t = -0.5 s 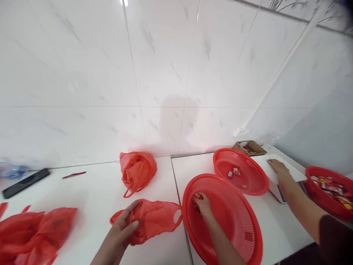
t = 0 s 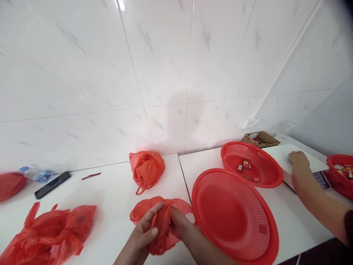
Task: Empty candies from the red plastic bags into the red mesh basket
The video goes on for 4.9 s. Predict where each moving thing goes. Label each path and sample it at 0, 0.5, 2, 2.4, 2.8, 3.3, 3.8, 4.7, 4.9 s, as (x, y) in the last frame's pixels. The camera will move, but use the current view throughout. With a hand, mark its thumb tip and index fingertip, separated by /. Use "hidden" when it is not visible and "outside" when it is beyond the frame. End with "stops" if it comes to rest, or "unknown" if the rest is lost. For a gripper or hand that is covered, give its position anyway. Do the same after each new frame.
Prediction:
red plastic bag: (161, 222) (156, 211) (155, 222) (158, 216) (160, 214) (161, 220) (168, 247) (175, 246) (175, 242)
left hand: (155, 225)/(161, 203) (134, 207)/(135, 191) (140, 212)/(139, 199) (142, 212)/(140, 198) (134, 220)/(137, 198) (129, 221)/(136, 218) (157, 241)/(162, 239) (164, 235)/(166, 239) (164, 227)/(163, 233)

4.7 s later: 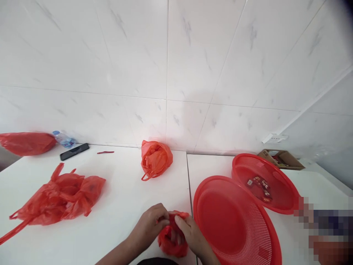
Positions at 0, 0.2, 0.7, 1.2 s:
red plastic bag: (173, 237) (175, 233) (173, 233) (171, 221)
left hand: (164, 223)/(166, 228) (165, 216)/(164, 221) (166, 220)/(162, 224) (145, 232)/(144, 234)
right hand: (177, 215)/(167, 220) (182, 221)/(168, 228) (178, 219)/(170, 212) (196, 202)/(195, 198)

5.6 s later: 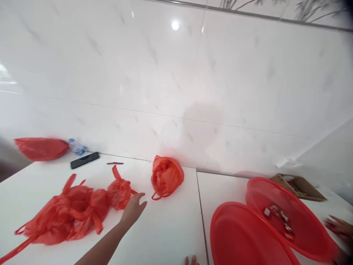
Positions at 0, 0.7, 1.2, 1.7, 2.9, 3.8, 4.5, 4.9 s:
red bag stuffed with bags: (167, 176) (170, 184) (172, 191) (179, 190) (181, 173) stops
red plastic bag: hidden hidden hidden (149, 167) (183, 170) outside outside outside

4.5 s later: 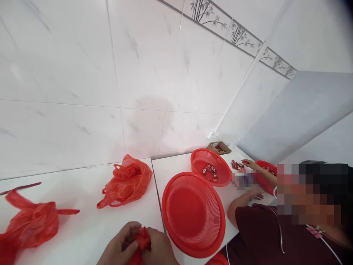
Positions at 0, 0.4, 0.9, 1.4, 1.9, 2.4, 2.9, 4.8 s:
red plastic bag: (141, 244) (145, 245) (135, 243) (127, 242) (113, 218) (128, 245) (131, 222) (133, 237)
left hand: (137, 243)/(141, 231) (133, 221)/(137, 209) (138, 218)/(140, 206) (119, 247)/(117, 252) (105, 228)/(98, 240) (125, 230)/(122, 243) (96, 228)/(91, 236) (98, 233)/(102, 225)
right hand: (145, 249)/(139, 242) (192, 213)/(191, 211) unknown

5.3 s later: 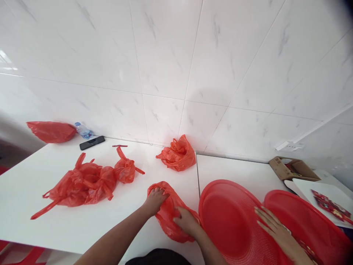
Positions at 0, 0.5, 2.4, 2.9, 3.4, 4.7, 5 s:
red plastic bag: (173, 212) (176, 212) (183, 201) (182, 200) (185, 199) (185, 201) (183, 201)
handful of wrapped candies: (306, 249) hidden (236, 206) (218, 201) (230, 208) (183, 197) (183, 197)
left hand: (157, 208)/(169, 195) (156, 198)/(159, 188) (166, 195)/(166, 194) (167, 196)/(166, 194) (170, 195)/(168, 195) (174, 198)/(172, 195) (171, 199)/(170, 196)
right hand: (175, 209)/(176, 204) (187, 200)/(181, 203) (244, 209)/(248, 209) (217, 206)/(217, 200) (230, 209)/(230, 211) unknown

